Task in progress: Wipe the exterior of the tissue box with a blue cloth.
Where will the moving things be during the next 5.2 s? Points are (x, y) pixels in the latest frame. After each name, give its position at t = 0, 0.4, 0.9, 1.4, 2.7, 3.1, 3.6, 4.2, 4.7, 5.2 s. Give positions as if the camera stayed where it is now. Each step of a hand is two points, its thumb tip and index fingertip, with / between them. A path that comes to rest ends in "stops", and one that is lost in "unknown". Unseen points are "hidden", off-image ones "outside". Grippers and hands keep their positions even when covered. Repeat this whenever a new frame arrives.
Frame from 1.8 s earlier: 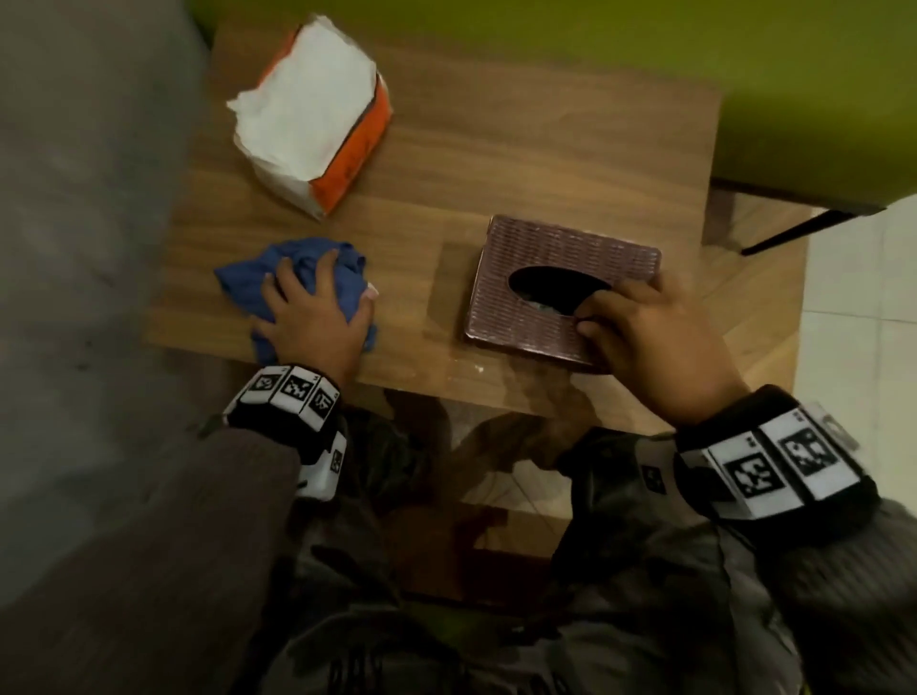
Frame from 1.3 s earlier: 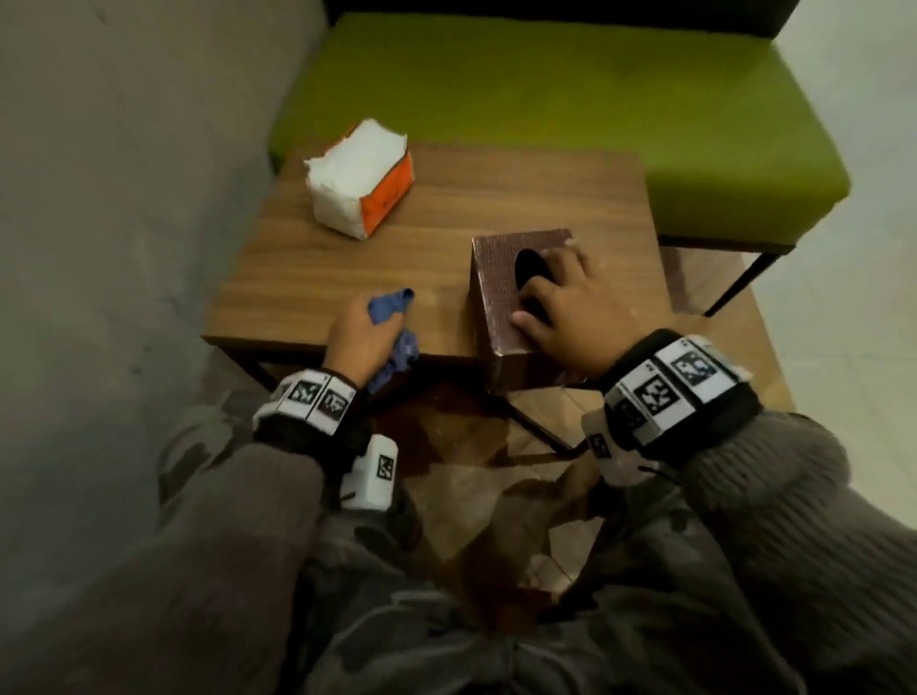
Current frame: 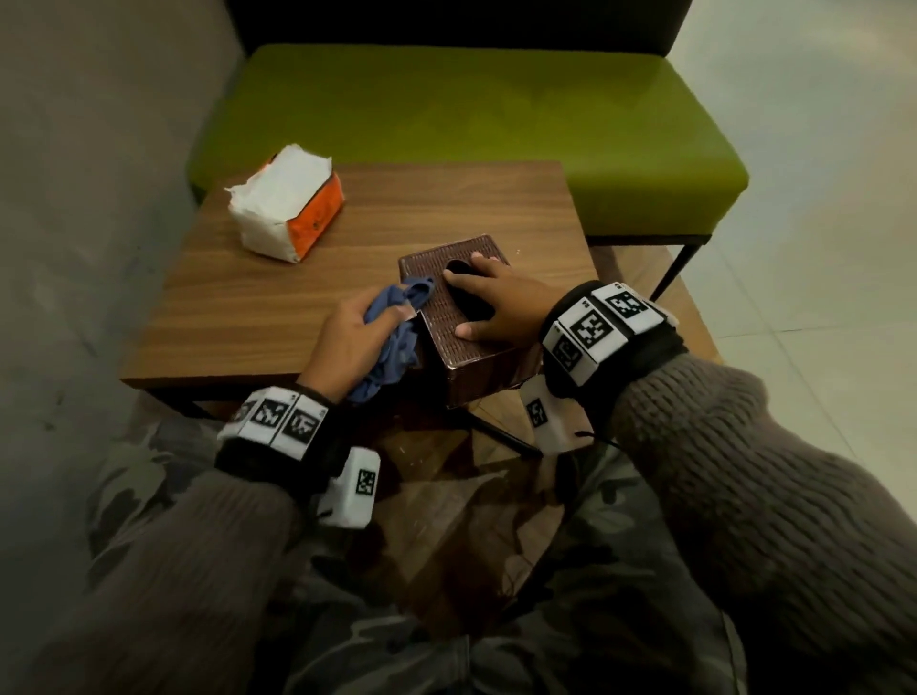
blue cloth: (394, 337) (400, 347) (397, 325) (408, 351) (395, 323) (380, 307) (382, 376) (386, 348) (386, 331) (394, 370)
brown woven tissue box: (467, 315) (466, 315) (463, 315) (459, 314) (464, 316) (457, 313) (460, 301) stops
left hand: (410, 306)/(409, 319) (419, 301)/(422, 324) (406, 291)/(405, 286) (411, 324)/(422, 312) (402, 298)/(406, 285) (378, 271)/(382, 262) (384, 327)/(379, 329) (383, 299)/(377, 306) (381, 285)/(374, 299) (391, 318)/(382, 324)
right hand: (456, 329)/(449, 265) (455, 330)/(446, 266) (455, 331)/(442, 269) (452, 329)/(441, 267) (455, 331)/(435, 270) (461, 331)/(431, 273) (407, 344)/(425, 304) (418, 326)/(416, 278) stops

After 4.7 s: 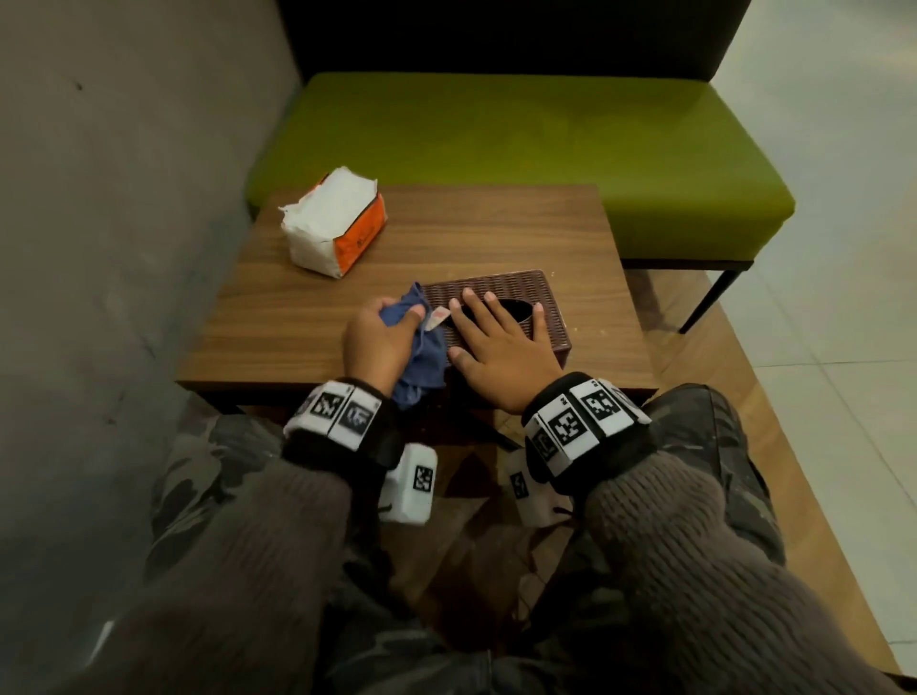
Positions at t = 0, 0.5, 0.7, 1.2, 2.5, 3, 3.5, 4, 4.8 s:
blue cloth: (421, 348) (427, 386) (415, 333) (420, 392) (439, 376) (426, 347) (413, 326) (384, 323) (408, 331)
brown woven tissue box: (494, 320) (489, 321) (493, 324) (472, 314) (460, 319) (463, 323) (462, 323) (465, 329) (473, 330)
left hand: (419, 303)/(411, 317) (427, 336)/(418, 341) (417, 293)/(410, 302) (424, 345)/(416, 356) (428, 325)/(416, 336) (412, 307)/(398, 313) (403, 289)/(393, 300) (396, 286)/(391, 282) (418, 293)/(410, 306)
right hand: (452, 342)/(452, 298) (451, 338)/(455, 294) (452, 345)/(452, 298) (489, 321)/(491, 286) (489, 308)/(508, 275) (490, 308)/(510, 274) (489, 308)/(507, 273) (483, 310)/(489, 276) (495, 296)/(504, 271)

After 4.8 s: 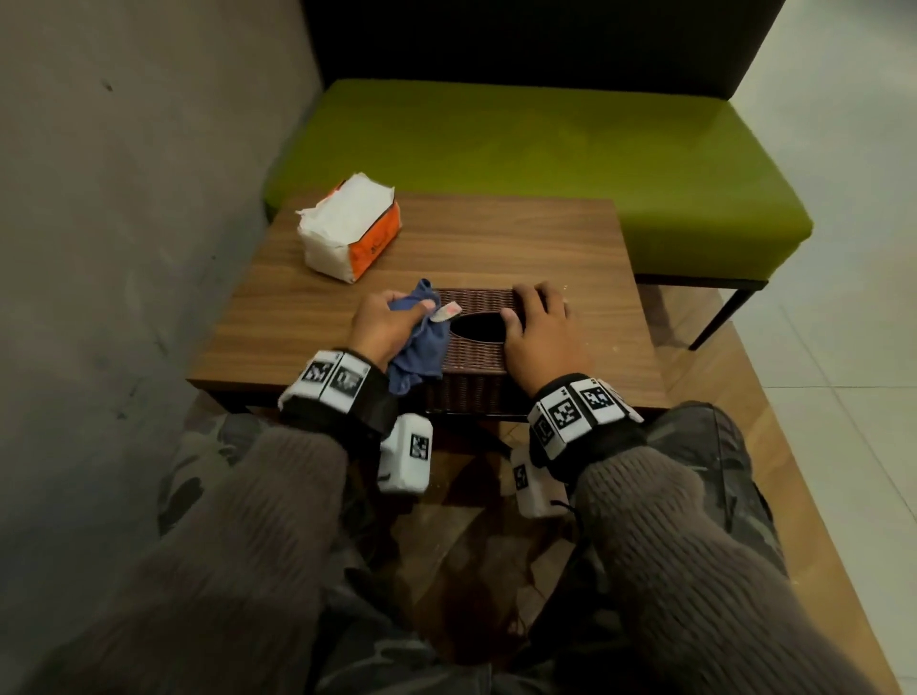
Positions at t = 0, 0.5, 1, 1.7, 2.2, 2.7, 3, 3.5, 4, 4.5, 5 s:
blue cloth: (420, 340) (418, 322) (415, 354) (433, 351) (431, 327) (455, 350) (452, 335) (488, 358) (466, 347) (438, 344) (451, 349)
brown woven tissue box: (484, 341) (480, 342) (480, 343) (480, 342) (491, 342) (490, 343) (485, 341) (478, 333) (484, 333) (494, 340) (503, 336)
left hand: (432, 302)/(423, 314) (433, 286)/(426, 298) (431, 310)/(419, 323) (433, 339)/(432, 330) (432, 332)/(432, 318) (453, 363)/(463, 348) (467, 353)/(476, 338) (492, 372)/(500, 361) (471, 350)/(478, 337) (440, 349)/(452, 340) (454, 364)/(462, 352)
right hand: (508, 308)/(518, 283) (502, 310)/(513, 286) (503, 312)/(517, 289) (507, 309)/(524, 287) (512, 316)/(534, 302) (508, 317)/(526, 303) (507, 314)/(527, 302) (503, 309)/(526, 305) (495, 312)/(536, 319) (491, 346)/(554, 307) (486, 371)/(491, 332)

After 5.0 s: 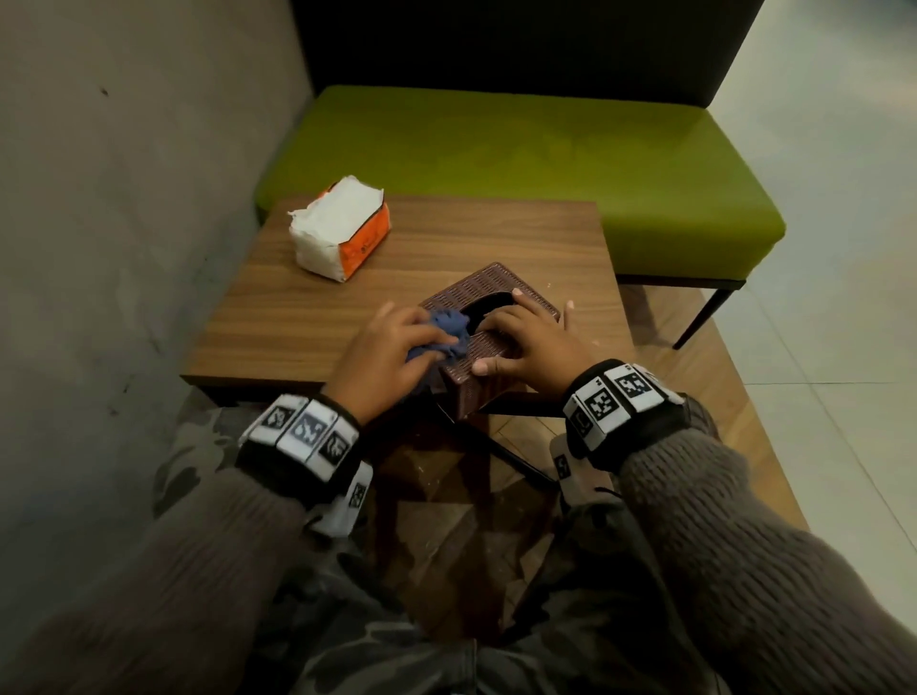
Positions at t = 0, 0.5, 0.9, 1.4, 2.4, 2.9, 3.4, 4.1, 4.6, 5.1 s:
blue cloth: (437, 341) (435, 352) (438, 337) (409, 310) (481, 356) (431, 321) (419, 320) (410, 318) (419, 344) (467, 334)
brown woven tissue box: (487, 330) (481, 324) (478, 325) (469, 326) (458, 319) (463, 322) (464, 337) (465, 330) (469, 336) (460, 324)
left hand: (440, 355)/(448, 345) (446, 360)/(453, 345) (441, 342)/(451, 331) (414, 317)/(424, 307) (486, 364)/(497, 354) (431, 329)/(441, 316) (413, 328)/(435, 319) (415, 327)/(427, 316) (419, 355)/(439, 341) (511, 328)/(513, 320)
right hand: (471, 362)/(476, 326) (472, 354)/(469, 317) (475, 352)/(467, 316) (487, 380)/(483, 330) (476, 377)/(538, 295) (458, 374)/(527, 307) (487, 383)/(482, 311) (456, 382)/(457, 324) (473, 365)/(497, 269) (476, 348)/(524, 287)

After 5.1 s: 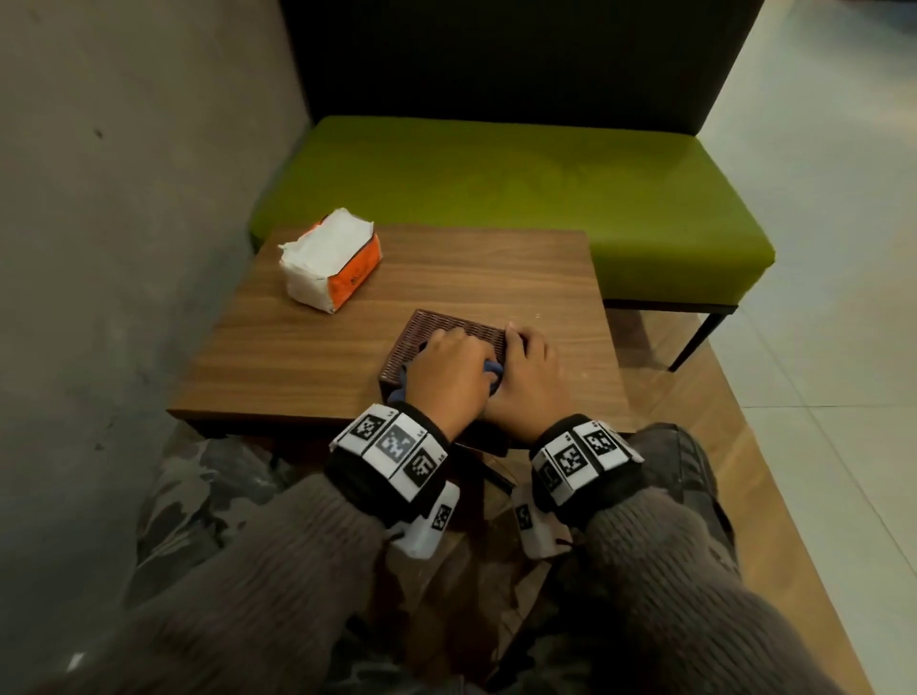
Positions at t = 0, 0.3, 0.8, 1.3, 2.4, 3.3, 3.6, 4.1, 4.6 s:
blue cloth: (451, 373) (420, 368) (403, 375) (441, 408) (425, 364) (409, 316) (393, 341) (364, 479) (368, 477)
brown woven tissue box: (444, 361) (457, 372) (449, 381) (446, 343) (440, 380) (437, 370) (438, 367) (433, 355) (409, 349)
left hand: (495, 367)/(497, 358) (434, 369)/(441, 359) (421, 374)/(427, 370) (447, 354)/(437, 349) (432, 362)/(441, 354) (415, 324)/(417, 317) (400, 352)/(400, 342) (394, 394)/(398, 432) (414, 393)/(393, 375)
right hand: (460, 387)/(509, 323) (437, 409)/(503, 325) (453, 418)/(486, 324) (421, 436)/(463, 342) (451, 420)/(449, 329) (467, 411)/(460, 330) (462, 412)/(460, 329) (435, 405)/(498, 297) (399, 437)/(490, 341)

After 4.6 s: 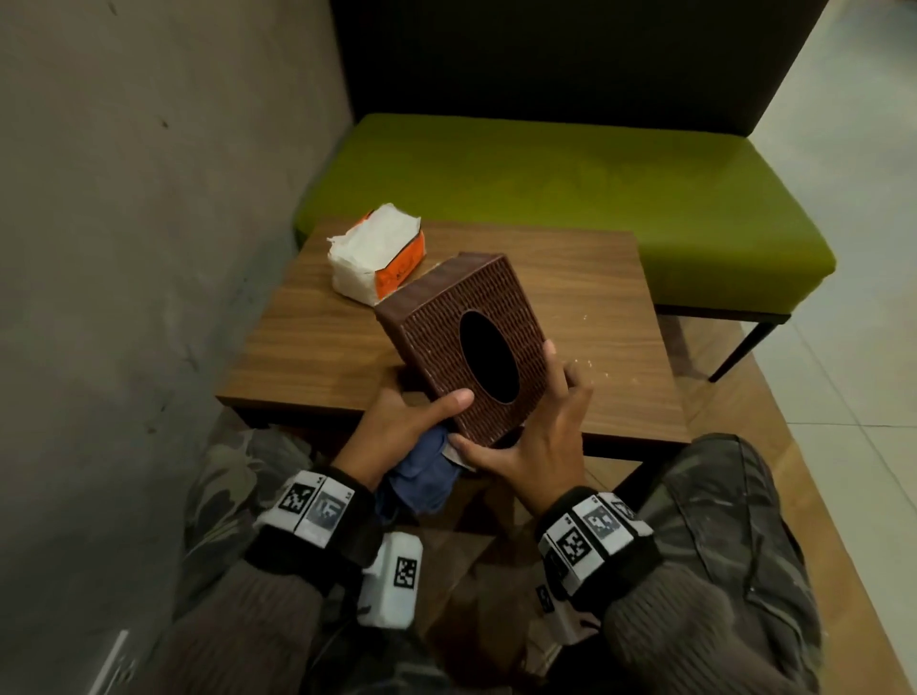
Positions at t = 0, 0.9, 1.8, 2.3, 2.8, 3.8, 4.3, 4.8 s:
blue cloth: (421, 473) (389, 345) (427, 340) (522, 362) (484, 361) (485, 373) (415, 339) (326, 321)
brown woven tissue box: (467, 344) (490, 371) (482, 366) (459, 356) (453, 375) (448, 361) (458, 366) (459, 351)
left hand: (470, 389)/(448, 370) (397, 290)/(375, 255) (456, 372)/(451, 333) (532, 405)/(549, 364) (512, 399)/(520, 363) (511, 422)/(525, 386) (457, 361)/(425, 329) (342, 304)/(328, 280)
right hand: (454, 434)/(553, 339) (497, 445)/(549, 354) (480, 441)/(538, 360) (484, 432)/(538, 367) (471, 457)/(531, 379) (477, 427)/(528, 380) (449, 432)/(523, 320) (470, 418)/(524, 304)

